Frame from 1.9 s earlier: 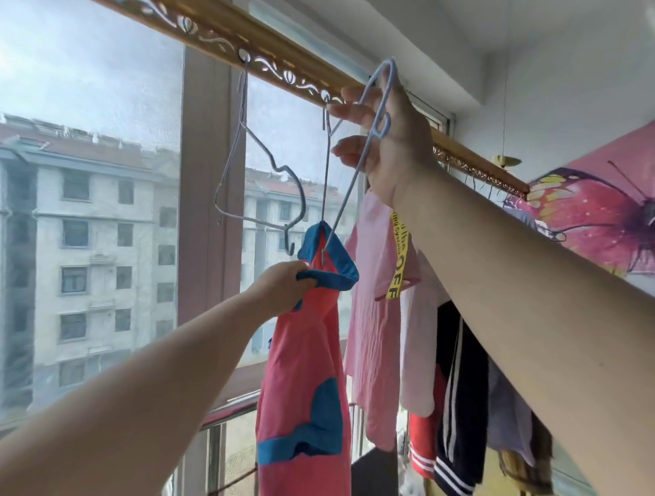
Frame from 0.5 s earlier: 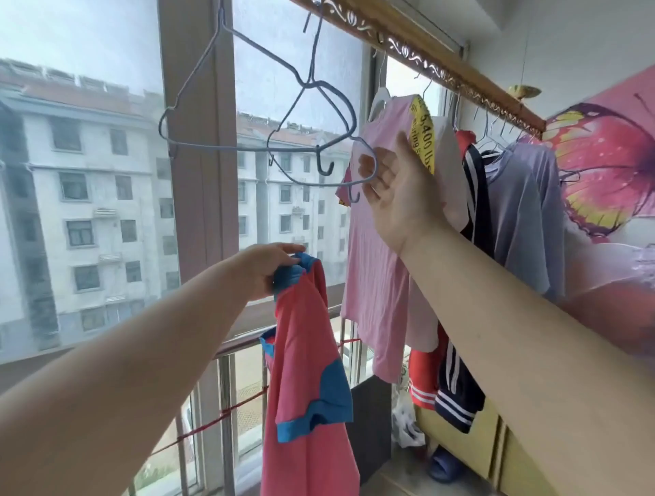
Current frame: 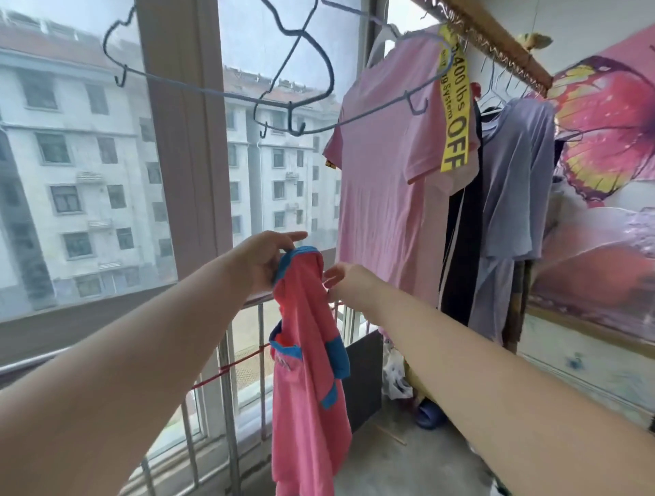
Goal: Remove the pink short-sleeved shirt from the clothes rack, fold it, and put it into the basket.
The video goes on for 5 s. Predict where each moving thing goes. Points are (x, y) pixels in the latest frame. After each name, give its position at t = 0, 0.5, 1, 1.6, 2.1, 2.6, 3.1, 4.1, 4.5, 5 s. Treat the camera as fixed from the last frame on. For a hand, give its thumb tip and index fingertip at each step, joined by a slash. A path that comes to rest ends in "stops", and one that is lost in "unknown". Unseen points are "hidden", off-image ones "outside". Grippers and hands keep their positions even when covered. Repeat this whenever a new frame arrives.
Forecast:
coral pink shirt with blue collar: (307, 368) (312, 396) (336, 393) (325, 389) (331, 372) (306, 396) (311, 402) (316, 401) (309, 399) (306, 403)
left hand: (293, 258)/(311, 242) (285, 292)/(290, 275) (302, 284)/(305, 264) (318, 277)/(318, 268) (272, 339)/(276, 339) (259, 292)/(247, 307) (260, 283)/(261, 297) (291, 310)/(282, 311) (321, 315)/(320, 315) (331, 321)/(325, 312)
right hand: (326, 301)/(320, 282) (354, 287)/(347, 282) (327, 284)/(333, 289) (325, 282)/(322, 285) (329, 267)/(321, 265) (352, 305)/(343, 294) (354, 282)/(350, 290) (357, 294)/(368, 308) (323, 305)/(327, 303) (330, 322)/(311, 320)

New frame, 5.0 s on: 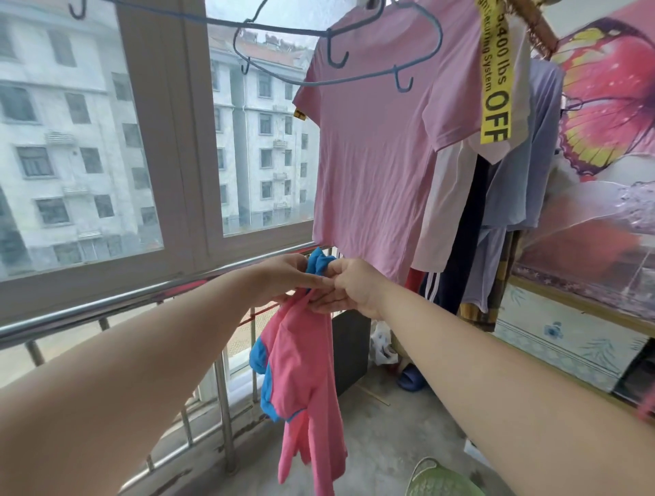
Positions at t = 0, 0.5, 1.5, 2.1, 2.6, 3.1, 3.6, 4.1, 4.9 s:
coral pink shirt with blue collar: (305, 368) (303, 378) (328, 368) (313, 370) (303, 363) (301, 365) (331, 317) (338, 374) (327, 365)
left hand: (331, 287)/(323, 278) (324, 295)/(325, 278) (320, 328)/(324, 301) (288, 290)/(294, 278) (321, 302)/(312, 299) (317, 256)/(319, 258) (298, 221)/(306, 235) (285, 281)/(271, 292) (318, 276)/(320, 275)
right hand: (330, 289)/(310, 286) (328, 287)/(325, 276) (350, 279)/(342, 275) (358, 282)/(355, 278) (351, 280)/(344, 274) (349, 265)/(368, 276) (347, 344)/(336, 333) (346, 284)/(335, 285) (348, 289)/(344, 282)

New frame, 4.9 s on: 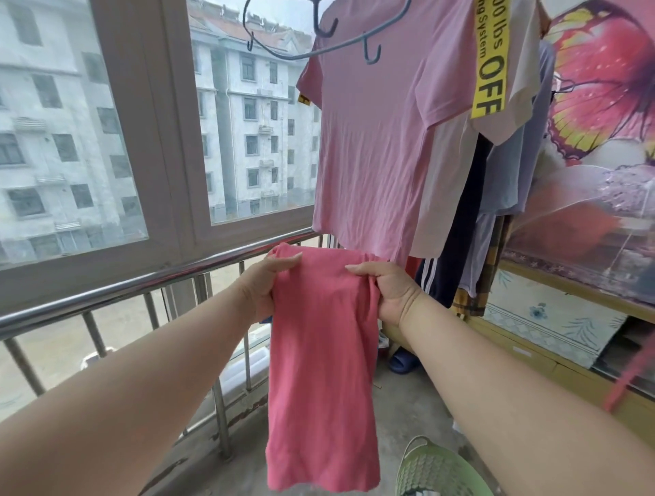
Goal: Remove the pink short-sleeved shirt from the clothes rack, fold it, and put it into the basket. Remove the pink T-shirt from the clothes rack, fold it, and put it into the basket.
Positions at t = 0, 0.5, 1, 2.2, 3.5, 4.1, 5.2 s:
coral pink shirt with blue collar: (323, 353) (313, 316) (312, 342) (444, 437) (468, 453) (456, 482) (456, 482)
left hand: (312, 263)/(314, 262) (281, 254)/(272, 236) (273, 290)/(284, 274) (424, 380)/(419, 376) (443, 460)/(443, 462) (441, 476)/(436, 472) (408, 348)/(405, 336)
right hand: (343, 275)/(339, 269) (366, 260)/(364, 248) (361, 294)/(359, 277) (518, 412)/(499, 400) (509, 489)/(498, 481) (496, 494)/outside (428, 341)/(415, 327)

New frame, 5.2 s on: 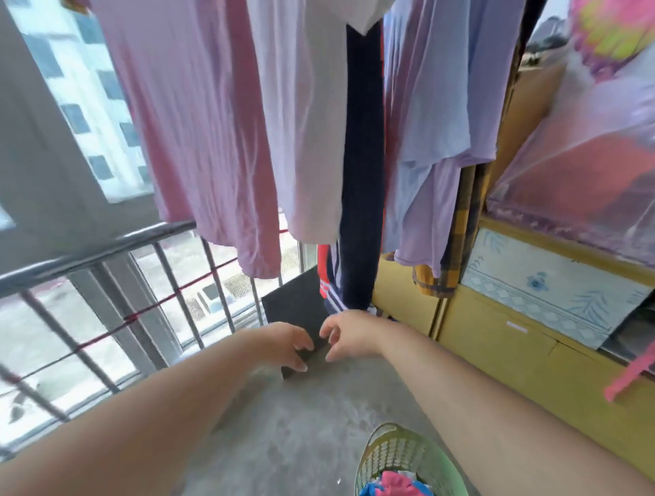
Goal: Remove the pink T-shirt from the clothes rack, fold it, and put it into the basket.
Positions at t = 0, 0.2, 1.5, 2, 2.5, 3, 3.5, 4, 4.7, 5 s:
light pink printed T-shirt with yellow straps: (200, 123) (200, 123) (193, 44) (179, 40) (152, 28) (177, 45) (160, 99) (186, 67) (166, 202) (160, 246)
left hand: (305, 364)/(313, 342) (248, 344)/(259, 318) outside outside outside outside outside outside (68, 14)/(89, 29) (100, 91)/(110, 110)
right hand: (324, 358)/(318, 334) (271, 336)/(267, 310) outside outside outside outside outside unknown

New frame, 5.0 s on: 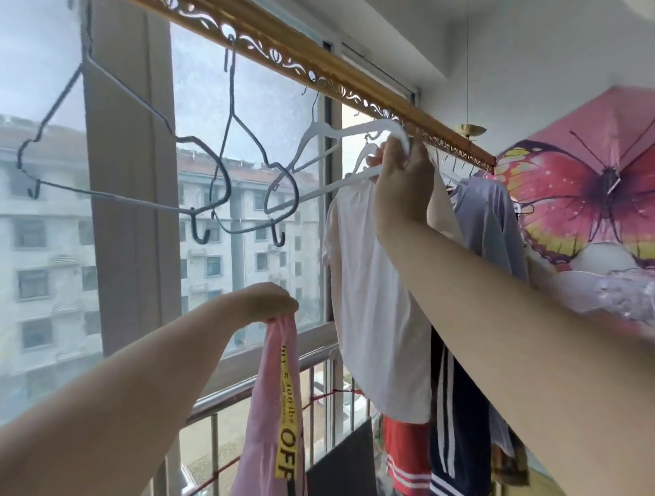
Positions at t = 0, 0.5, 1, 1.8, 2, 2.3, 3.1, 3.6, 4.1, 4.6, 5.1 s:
light pink printed T-shirt with yellow straps: (274, 419) outside outside outside outside outside outside outside outside outside outside
white plastic hanger: (333, 164) (343, 176) (343, 176) hidden hidden hidden hidden hidden hidden hidden hidden
left hand: (286, 309)/(286, 319) (312, 382)/(310, 376) (354, 415)/(338, 406) (389, 468)/(394, 464) (381, 470)/(401, 471) outside/(391, 489) (410, 465)/(401, 476) (447, 450)/(448, 466) outside/(455, 484) (398, 482)/(411, 495) (479, 445)/(465, 458)
right hand: (393, 139)/(382, 147) (369, 379)/(334, 368) outside (533, 476)/(531, 471) (533, 486)/(538, 478) (508, 440)/(518, 453) (495, 438)/(497, 433) (460, 460)/(450, 462) (467, 481)/(443, 460) (460, 453)/(452, 459) (496, 406)/(473, 415)

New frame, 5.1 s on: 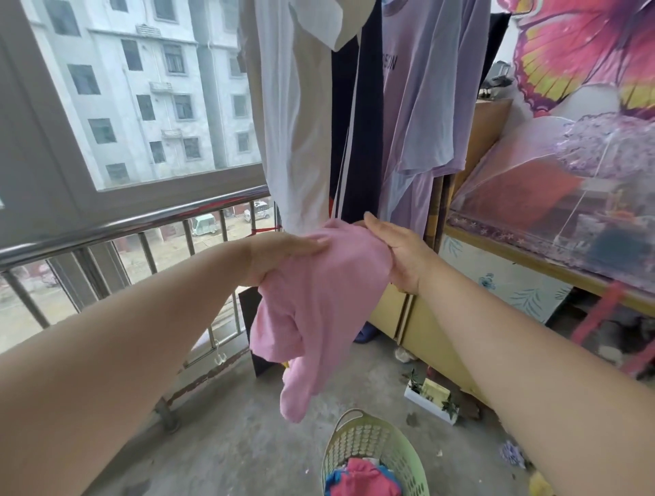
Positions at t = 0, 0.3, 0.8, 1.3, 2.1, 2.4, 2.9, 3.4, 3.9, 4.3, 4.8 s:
light pink printed T-shirt with yellow straps: (322, 302) (331, 308) (379, 320) (342, 353) (333, 340) (345, 351) (373, 380) (386, 424) (380, 430) (379, 475) (379, 475)
left hand: (332, 246)/(327, 260) (313, 212)/(328, 237) (292, 262)/(279, 283) (317, 248)/(338, 271) (304, 300)/(326, 272) (317, 309)/(318, 304) (342, 332)/(341, 330) (359, 398)/(362, 396) (367, 455)/(368, 448) (362, 452)/(360, 447) (363, 399)/(362, 390)
right hand: (363, 216)/(347, 227) (350, 328)/(324, 311) (369, 251)/(354, 268) (365, 245)/(353, 257) (358, 311)/(357, 281) (371, 320)/(376, 319) (395, 343)/(406, 346) (424, 403)/(411, 407) (421, 467)/(413, 470) (419, 466)/(407, 461) (390, 392)/(375, 378)

